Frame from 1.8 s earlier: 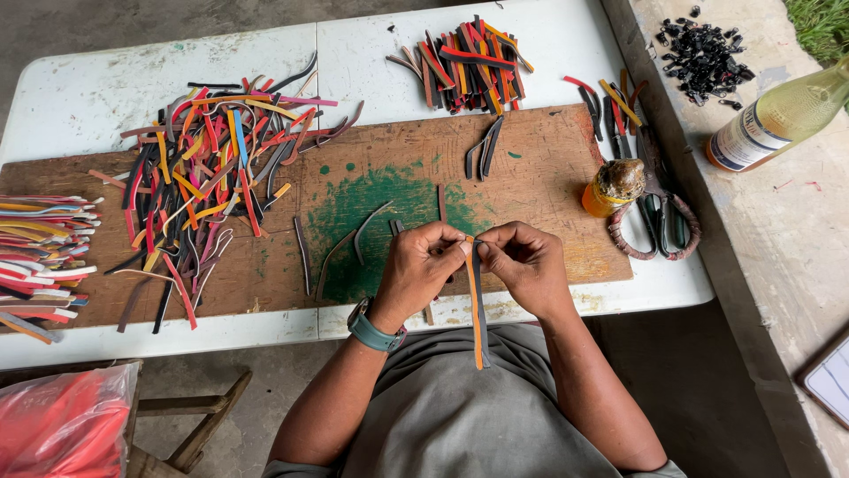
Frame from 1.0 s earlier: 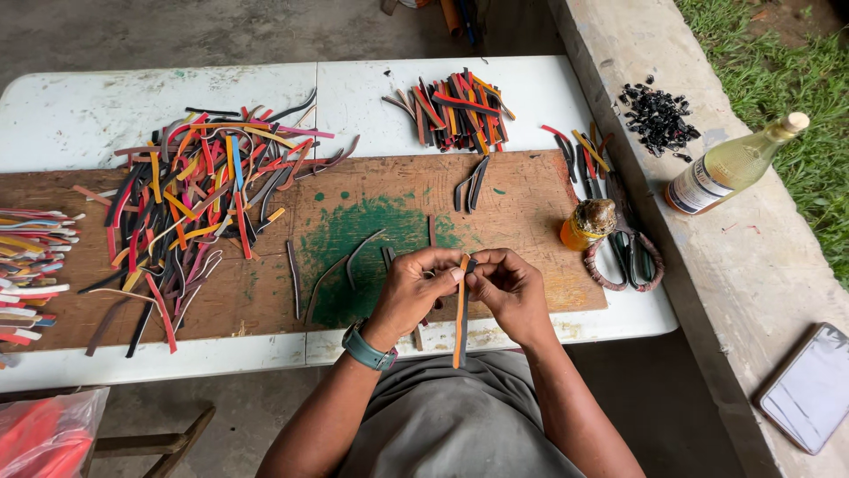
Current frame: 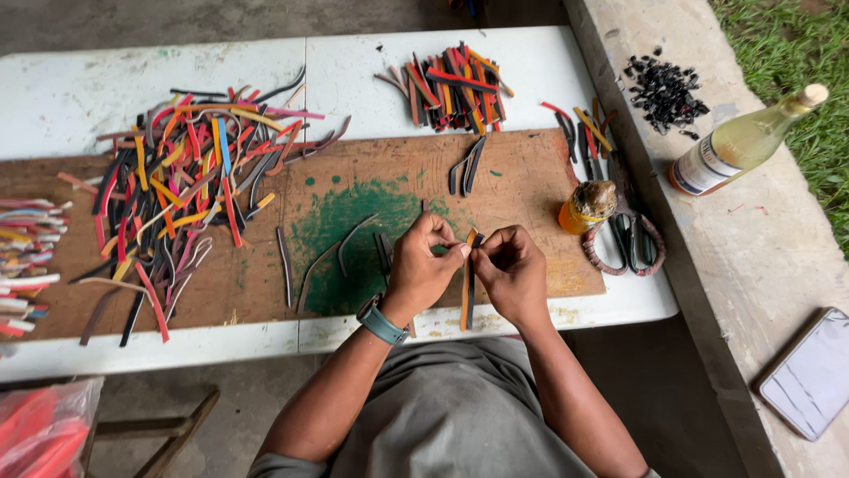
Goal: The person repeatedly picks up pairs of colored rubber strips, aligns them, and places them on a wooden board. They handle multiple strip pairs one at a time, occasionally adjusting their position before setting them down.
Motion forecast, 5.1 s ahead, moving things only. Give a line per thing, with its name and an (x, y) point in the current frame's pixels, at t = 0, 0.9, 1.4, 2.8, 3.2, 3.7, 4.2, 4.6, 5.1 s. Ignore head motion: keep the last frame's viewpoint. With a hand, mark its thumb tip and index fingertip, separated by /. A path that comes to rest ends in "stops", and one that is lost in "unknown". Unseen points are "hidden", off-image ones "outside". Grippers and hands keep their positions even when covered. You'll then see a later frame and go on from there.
orange rubber strip: (466, 280) (485, 261) (465, 233) (466, 101) stops
black rubber strip: (472, 281) (491, 261) (474, 233) hidden hidden hidden hidden hidden hidden
pinkish-brown rubber strip: (424, 208) (424, 208) (424, 208) (442, 232) (457, 231) (403, 219) (336, 266) (368, 281) (421, 298)
curled brown rubber strip: hidden hidden hidden (419, 271) (419, 271) (419, 271) (419, 271) (419, 271) (399, 269)
left hand: (465, 248)/(448, 238) (476, 270)/(455, 250) (462, 248)/(451, 232) (376, 266)/(370, 252) (411, 300)/(403, 274) (382, 253)/(382, 238) (345, 270)/(349, 266) (374, 286)/(376, 278) (423, 306)/(421, 303)
right hand: (474, 250)/(489, 243) (493, 268)/(505, 246) (475, 246)/(481, 242) (451, 221)/(430, 216) (480, 220)/(477, 214) (430, 248)/(430, 238) (406, 305)/(411, 293) (458, 263)/(453, 255) (424, 290)/(413, 267)

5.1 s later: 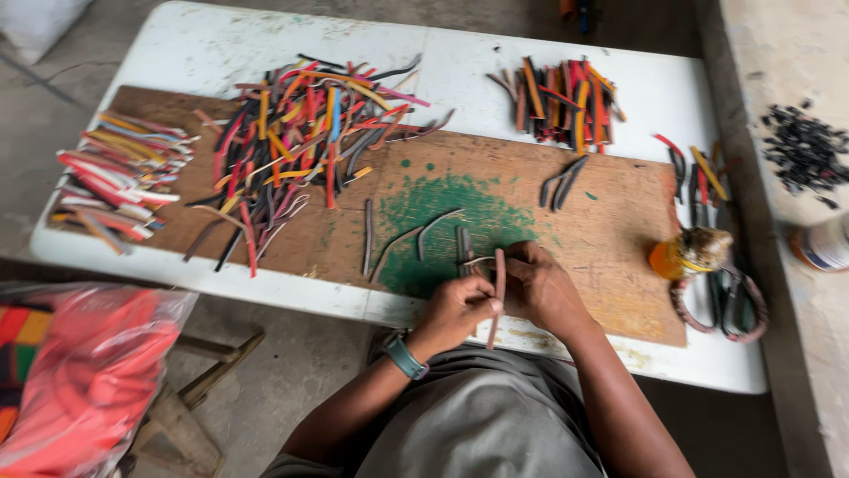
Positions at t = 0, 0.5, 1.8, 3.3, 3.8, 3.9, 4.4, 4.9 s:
pinkish-brown rubber strip: (499, 297) (454, 276) (456, 277) (456, 265) (471, 257) (471, 257) (471, 257) (461, 262)
maroon rubber strip: (493, 290) (493, 290) (493, 290) (538, 268) (530, 296) (537, 292) (550, 278) (484, 264)
curled brown rubber strip: (480, 264) (533, 259) stops
left hand: (495, 305)/(494, 302) (455, 284)/(452, 280) (456, 282)/(452, 274) (452, 270)/(449, 268) (503, 300)/(504, 294) (516, 309)/(516, 305) (513, 284)/(509, 282) (449, 277)/(439, 261)
right hand: (503, 290)/(497, 265) (541, 269)/(540, 251) (583, 246)/(582, 235) (580, 279)/(577, 275) (551, 301)/(558, 280) (552, 290)/(563, 265) (553, 279)/(544, 284) (483, 277)/(484, 264)

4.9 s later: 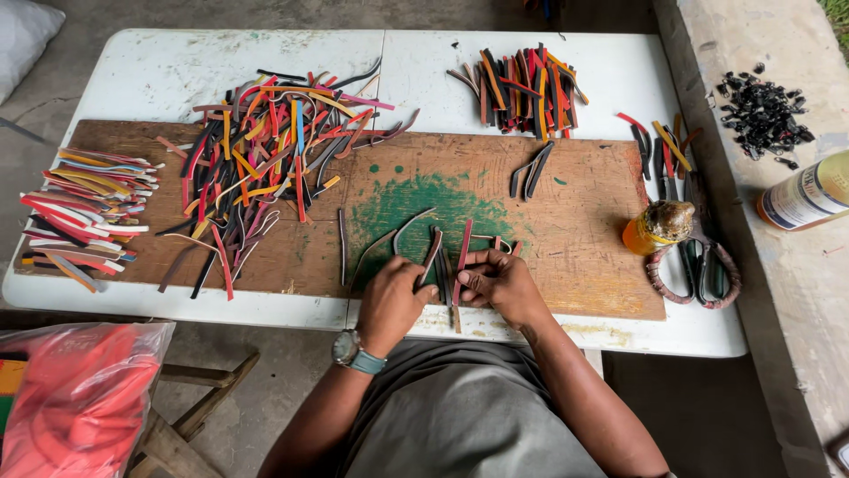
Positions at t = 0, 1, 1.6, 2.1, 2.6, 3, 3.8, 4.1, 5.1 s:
pinkish-brown rubber strip: (430, 262) (424, 266) (402, 291) stops
maroon rubber strip: (462, 262) (493, 268) (487, 270) (479, 262) (478, 258) (550, 242) (531, 236) (518, 249) (516, 243)
tan rubber strip: (452, 299) (452, 299) (434, 277) (458, 248) (467, 244) (501, 257) hidden hidden hidden
dark gray rubber strip: (517, 174) (517, 174) (517, 174) (517, 174) (517, 174) (528, 159) (504, 219) (499, 242) (503, 239)
left hand: (429, 278)/(417, 264) (421, 267)/(414, 258) (453, 325)/(460, 314) (459, 241)/(451, 205) (464, 236)/(456, 205) (528, 165)/(522, 150) (495, 241)/(506, 223) (498, 279)/(513, 230) (498, 279)/(512, 218)
right hand: (463, 275)/(463, 261) (495, 283)/(495, 265) (489, 284)/(488, 265) (482, 279)/(480, 255) (483, 273)/(480, 252) (548, 256)/(550, 239) (530, 260)/(535, 230) (516, 278)/(521, 240) (512, 288)/(523, 233)

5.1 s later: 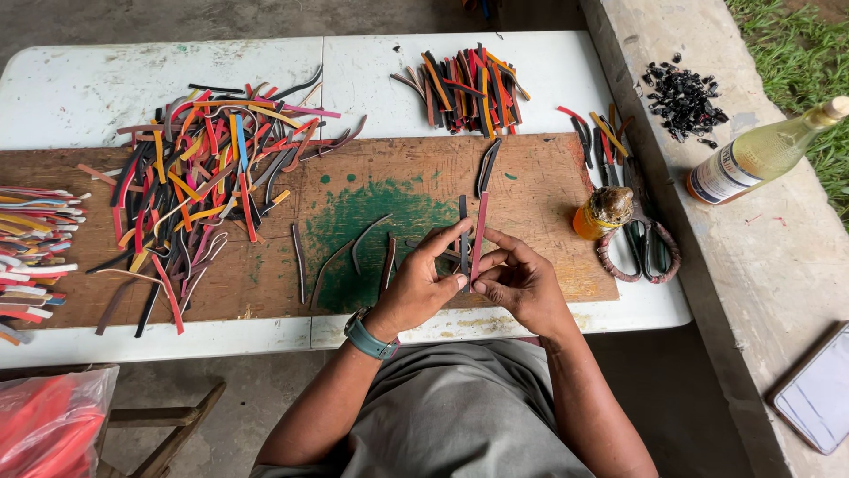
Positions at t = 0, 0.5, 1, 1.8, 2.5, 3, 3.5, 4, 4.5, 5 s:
maroon rubber strip: (478, 242) (479, 236) (479, 227) (476, 242) (476, 246) (473, 257) (475, 265) (471, 273) (474, 287) (472, 288)
dark gray rubber strip: (464, 239) (463, 231) (458, 233) (464, 243) (462, 245) (463, 257) (464, 264) (462, 272) (465, 285) (463, 286)
left hand: (463, 279)/(472, 218) (463, 272)/(467, 213) (460, 261)/(453, 206) (460, 272)/(474, 223) (459, 259)/(464, 221) (465, 259)/(474, 223) (466, 264)/(475, 227) (463, 255)/(472, 228) (469, 254)/(477, 233) (470, 258)/(462, 223)
right hand: (478, 287)/(484, 232) (476, 281)/(488, 224) (479, 270)/(490, 220) (473, 267)/(484, 218) (474, 268)/(485, 228) (470, 269)/(472, 246) (470, 276)/(474, 240) (474, 268)/(482, 232) (483, 258)/(488, 221) (483, 259)/(488, 229)

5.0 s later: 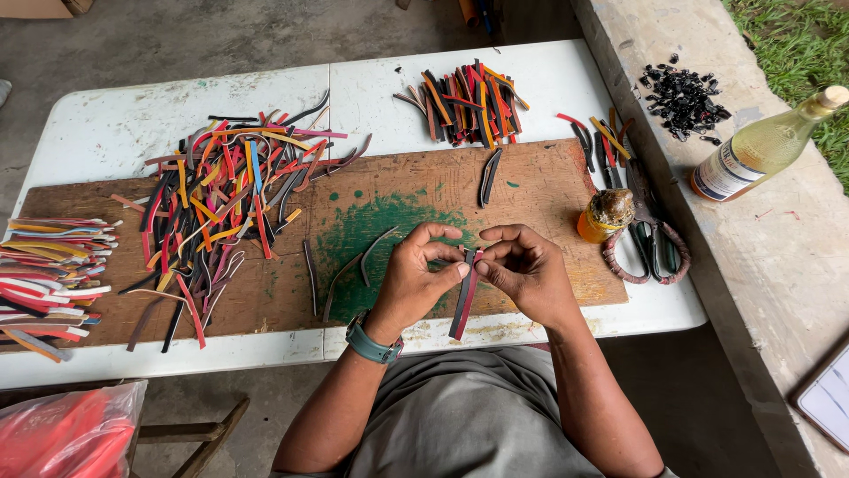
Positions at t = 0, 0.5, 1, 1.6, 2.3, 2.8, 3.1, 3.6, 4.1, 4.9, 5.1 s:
maroon rubber strip: (467, 296) (469, 301) (469, 301) (471, 283) (479, 250) (434, 117) (438, 106) (424, 103) stops
dark gray rubber strip: (460, 295) (461, 300) (461, 303) (467, 286) (482, 252) (435, 125) hidden hidden hidden hidden hidden
dark gray rubber strip: (484, 177) (484, 177) (484, 177) (484, 177) (484, 177) (484, 177) (484, 177) (484, 177) (490, 173) (448, 181) (418, 227)
left hand: (467, 268)/(459, 233) (462, 260)/(455, 233) (466, 264)/(464, 236) (468, 249)/(459, 229) (479, 264)/(466, 237) (440, 134)/(432, 127) (437, 119)/(436, 113) (439, 202)/(436, 195) (482, 173)/(482, 177) (444, 171)/(441, 170) (418, 217)/(414, 217)
right hand: (480, 267)/(484, 239) (484, 262)/(482, 255) (480, 266)/(478, 264) (478, 253)/(475, 248) (492, 237)/(491, 231) (476, 138)/(491, 99) (458, 132)/(451, 123) (494, 218)/(495, 205) (486, 222)/(487, 204) (489, 217)/(492, 200) (489, 216)/(500, 205)

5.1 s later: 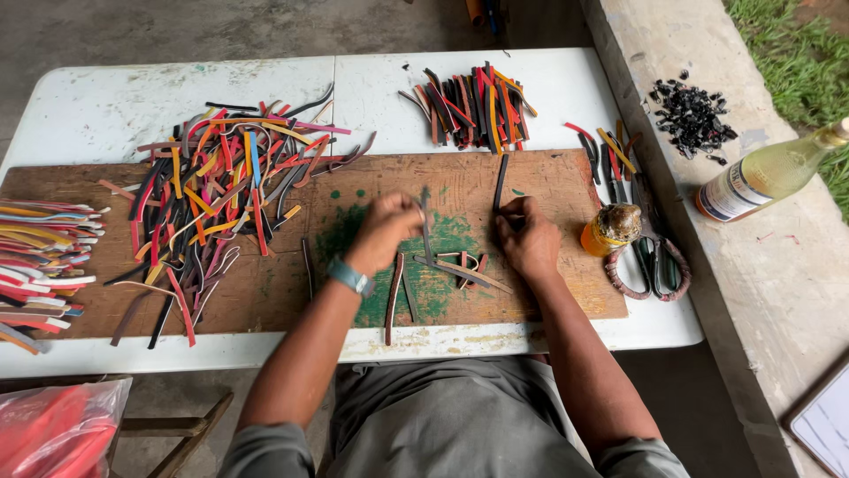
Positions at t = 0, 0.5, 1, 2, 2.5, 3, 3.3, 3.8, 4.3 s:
tan rubber strip: (475, 276) (515, 260) (528, 264) (480, 260) (482, 261) (493, 274) (487, 298) (466, 260) (465, 266)
dark gray rubber strip: (426, 226) (435, 261) (428, 252) (458, 267) (455, 265) (466, 281) (485, 269) (441, 250) (443, 243)
left hand: (424, 215)/(419, 215) (438, 251)/(426, 238) (431, 249)/(435, 237) (455, 290)/(467, 234) (451, 287)/(462, 232) (488, 292)/(487, 269) (490, 289)/(484, 283) (456, 248)/(450, 246) (455, 243)/(451, 242)
right hand: (495, 218)/(506, 208) (519, 263)/(517, 256) (530, 257)/(524, 247) (477, 299)/(472, 248) (479, 301)/(472, 245) (515, 302)/(498, 251) (500, 289)/(507, 242) (475, 282)/(465, 271) (474, 290)/(463, 280)

